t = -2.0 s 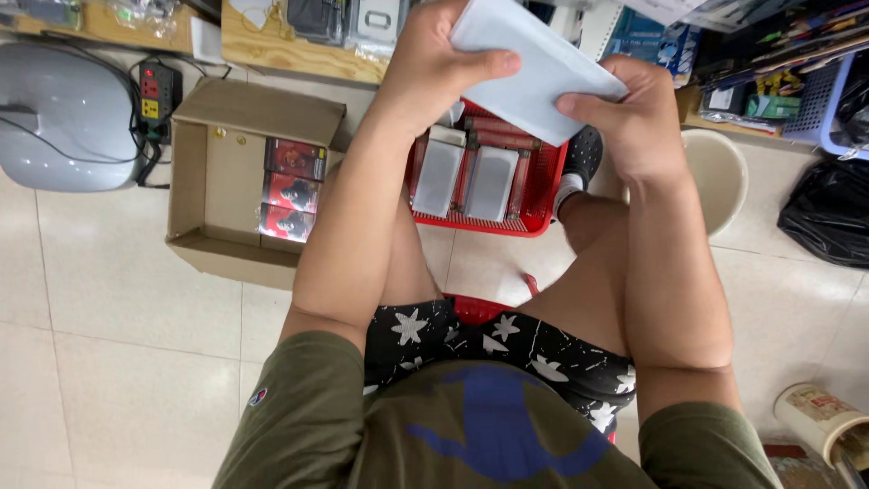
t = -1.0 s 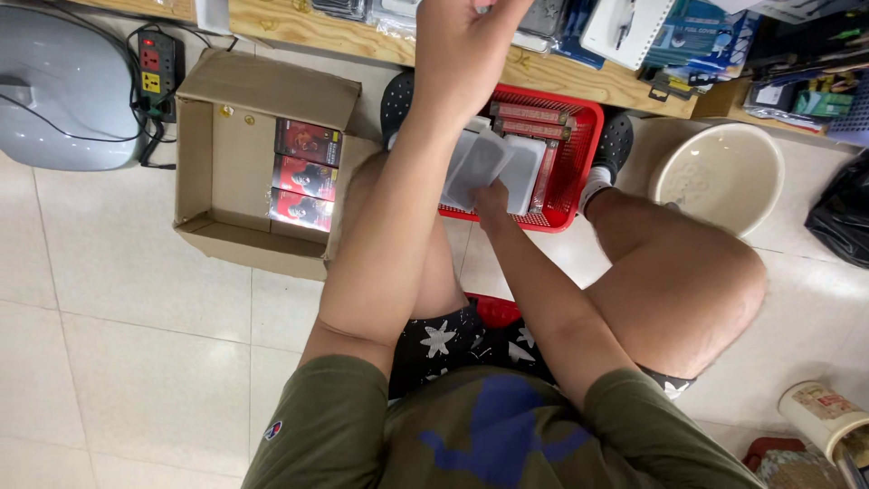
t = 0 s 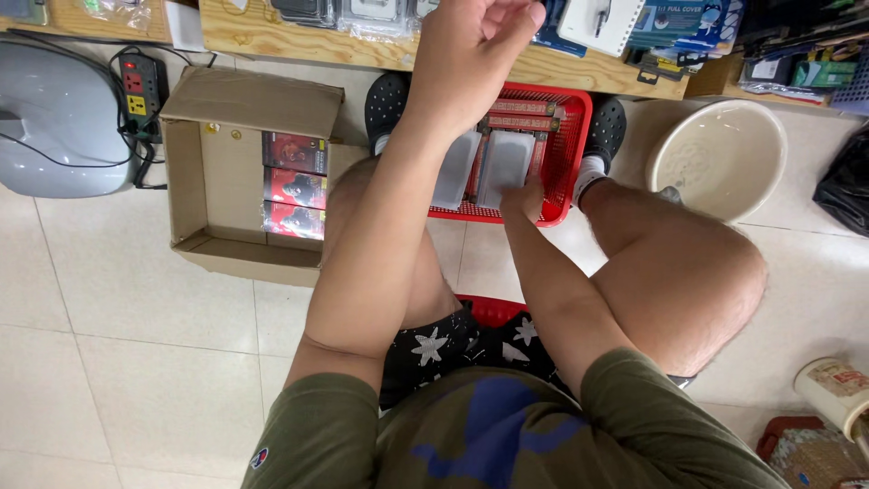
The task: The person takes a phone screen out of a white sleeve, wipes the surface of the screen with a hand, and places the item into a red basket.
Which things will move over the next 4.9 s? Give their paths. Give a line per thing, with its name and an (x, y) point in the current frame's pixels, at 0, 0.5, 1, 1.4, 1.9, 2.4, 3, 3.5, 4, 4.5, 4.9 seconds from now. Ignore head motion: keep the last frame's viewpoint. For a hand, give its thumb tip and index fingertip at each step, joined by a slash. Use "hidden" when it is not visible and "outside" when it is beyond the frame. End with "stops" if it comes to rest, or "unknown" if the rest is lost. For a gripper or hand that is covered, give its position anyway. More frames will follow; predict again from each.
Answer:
white paper sleeve: (505, 168) (514, 154) (544, 10) outside (570, 21) (544, 49) (590, 139) (559, 149) (582, 123) stops
black glass phone screen: hidden hidden hidden hidden hidden outside (653, 42) (736, 35) (595, 110) stops
left hand: (539, 12)/outside (530, 10)/(531, 7) outside (552, 14)/outside (561, 49)/(551, 27) (551, 59)/(580, 16) (601, 143)/(618, 119) (586, 97)/(595, 151) (591, 70)/(642, 117) (574, 56)/(634, 107) (555, 73)/(632, 111)
right hand: (502, 189)/(525, 178) (532, 166)/(531, 166) (593, 56)/(594, 64) (538, 115)/(536, 114) (550, 104)/(555, 94) (537, 133)/(527, 121) (687, 46)/(687, 48) outside (675, 27)/(676, 31) (729, 14)/(685, 17) (683, 151)/(795, 3)

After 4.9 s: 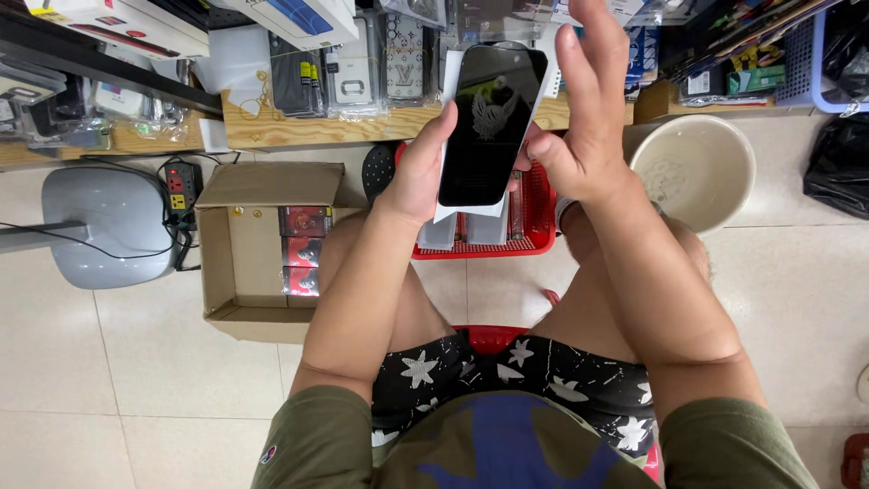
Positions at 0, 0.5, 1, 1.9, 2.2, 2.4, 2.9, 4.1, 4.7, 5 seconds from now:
white paper sleeve: (486, 133) (464, 127) (407, 110) (459, 131) (410, 107) (394, 104) (466, 131) (462, 126) (473, 139) (476, 138)
black glass phone screen: (490, 125) (476, 121) (419, 92) (480, 120) (425, 92) (410, 87) (477, 130) (467, 129) (484, 142) (486, 138)
left hand: (451, 103)/(527, 122) (434, 99)/(497, 88) (374, 73)/(462, 75) (444, 103)/(502, 93) (380, 77)/(453, 73) (360, 72)/(449, 70) (436, 98)/(503, 89) (408, 93)/(493, 77) (441, 113)/(506, 99) (454, 121)/(477, 83)
right hand: (545, 137)/(571, 26) (494, 168)/(488, 72) (448, 236)/(421, 172) (488, 163)/(498, 66) (424, 229)/(405, 159) (426, 240)/(400, 177) (494, 151)/(503, 52) (459, 219)/(428, 145) (506, 152)/(518, 49) (468, 181)/(465, 90)

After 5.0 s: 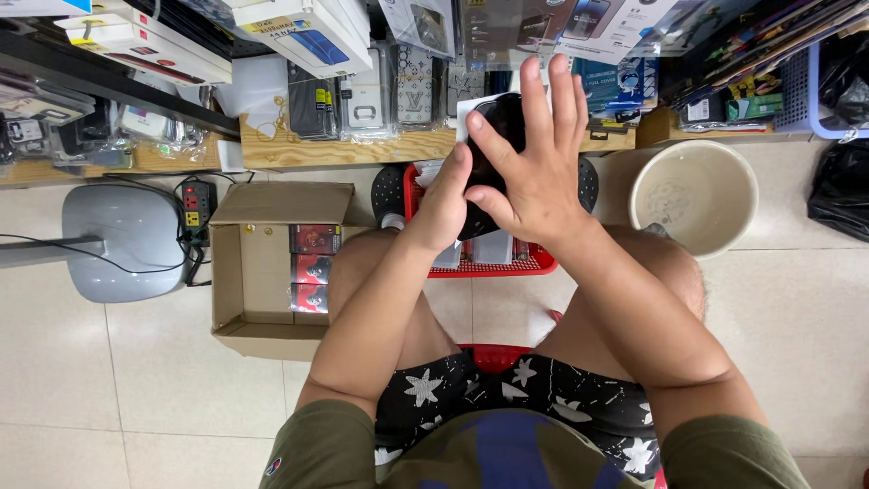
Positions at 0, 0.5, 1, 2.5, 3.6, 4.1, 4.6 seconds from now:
white paper sleeve: (482, 163) (477, 159) (481, 161) (416, 125) (457, 138) (418, 121) (392, 118)
black glass phone screen: (492, 163) (488, 162) (492, 164) (418, 132) (462, 152) (420, 134) (394, 124)
left hand: (462, 147)/(483, 112) (453, 142)/(501, 117) (462, 144)/(501, 115) (372, 94)/(442, 92) (423, 103)/(489, 107) (374, 96)/(441, 88) (345, 102)/(395, 65)
right hand: (475, 203)/(472, 120) (512, 171)/(518, 86) (498, 178)/(496, 98) (458, 263)/(433, 218) (504, 180)/(488, 101) (477, 237)/(450, 158) (480, 240)/(449, 173)

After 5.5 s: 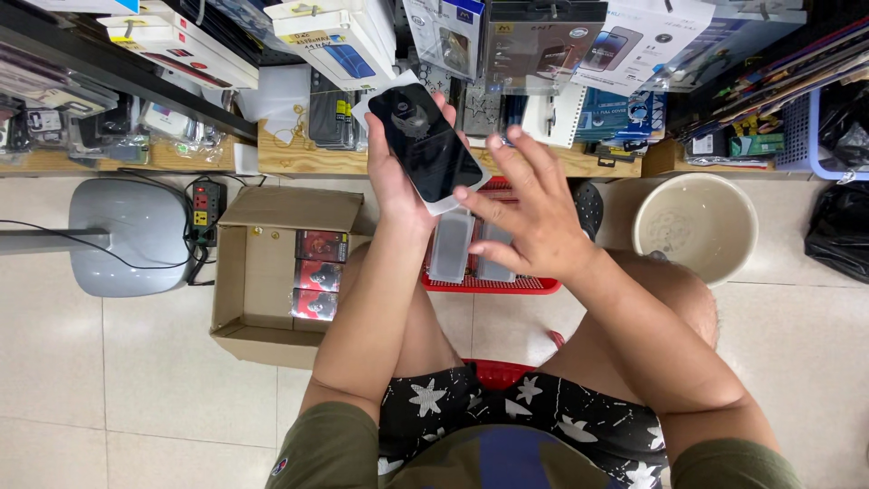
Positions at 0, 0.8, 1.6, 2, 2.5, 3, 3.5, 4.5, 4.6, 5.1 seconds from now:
white paper sleeve: (425, 143) (431, 122) (493, 154) (521, 163) (520, 168) (529, 164) (531, 167) (470, 155) (470, 154) (467, 146)
black glass phone screen: (425, 143) (455, 149) (502, 150) (530, 160) (528, 163) (543, 158) (552, 157) (612, 153) (616, 155) (625, 150)
left hand: (370, 116)/(423, 95) (429, 111)/(447, 103) (499, 155)/(501, 101) (536, 182)/(525, 112) (535, 193)/(538, 122) (538, 192)/(542, 124) (543, 201)/(551, 126) (458, 129)/(474, 102) (459, 131)/(476, 105) (460, 128)/(469, 110)
right hand: (475, 242)/(463, 183) (477, 270)/(456, 221) (533, 212)/(506, 151) (561, 192)/(539, 125) (591, 144)/(556, 100) (569, 151)/(549, 93) (543, 176)/(537, 107) (688, 107)/(608, 67) (692, 108)/(611, 71) (700, 98)/(624, 72)

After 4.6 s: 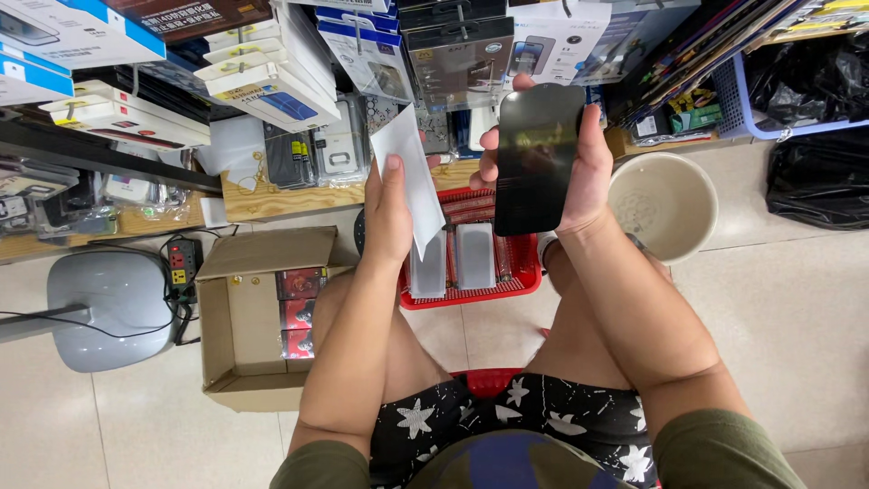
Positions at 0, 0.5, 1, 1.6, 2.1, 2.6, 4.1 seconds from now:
white paper sleeve: (410, 179) (407, 172) (408, 175) (417, 176) (421, 175) (444, 162) (446, 197)
black glass phone screen: (538, 160) (546, 154) (541, 162) (544, 157) (545, 148) (533, 137) hidden
left hand: (393, 160)/(409, 132) (395, 157)/(404, 138) (398, 156)/(404, 140) (414, 160)/(418, 151) (420, 160)/(426, 160) (441, 168)/(437, 168) (459, 168)/(457, 186)
right hand: (592, 108)/(517, 85) (600, 98)/(530, 84) (595, 108)/(518, 91) (596, 100)/(523, 92) (594, 93)/(528, 84) (587, 89)/(529, 62) (472, 163)/(451, 148)

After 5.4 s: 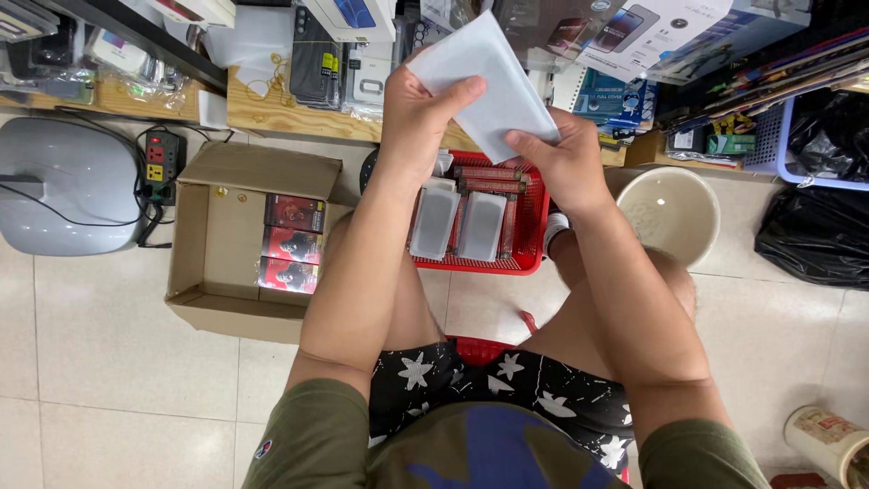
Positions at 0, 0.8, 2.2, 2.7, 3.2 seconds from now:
white paper sleeve: (485, 88) (527, 128) (496, 133) (456, 203) (441, 232)
left hand: (481, 86)/(468, 63) (502, 129)/(490, 117) (486, 107)/(478, 89) unknown
right hand: (511, 134)/(518, 126) (567, 125)/(572, 114) (534, 156)/(539, 151) (459, 225)/(461, 221) (471, 239)/(485, 236)

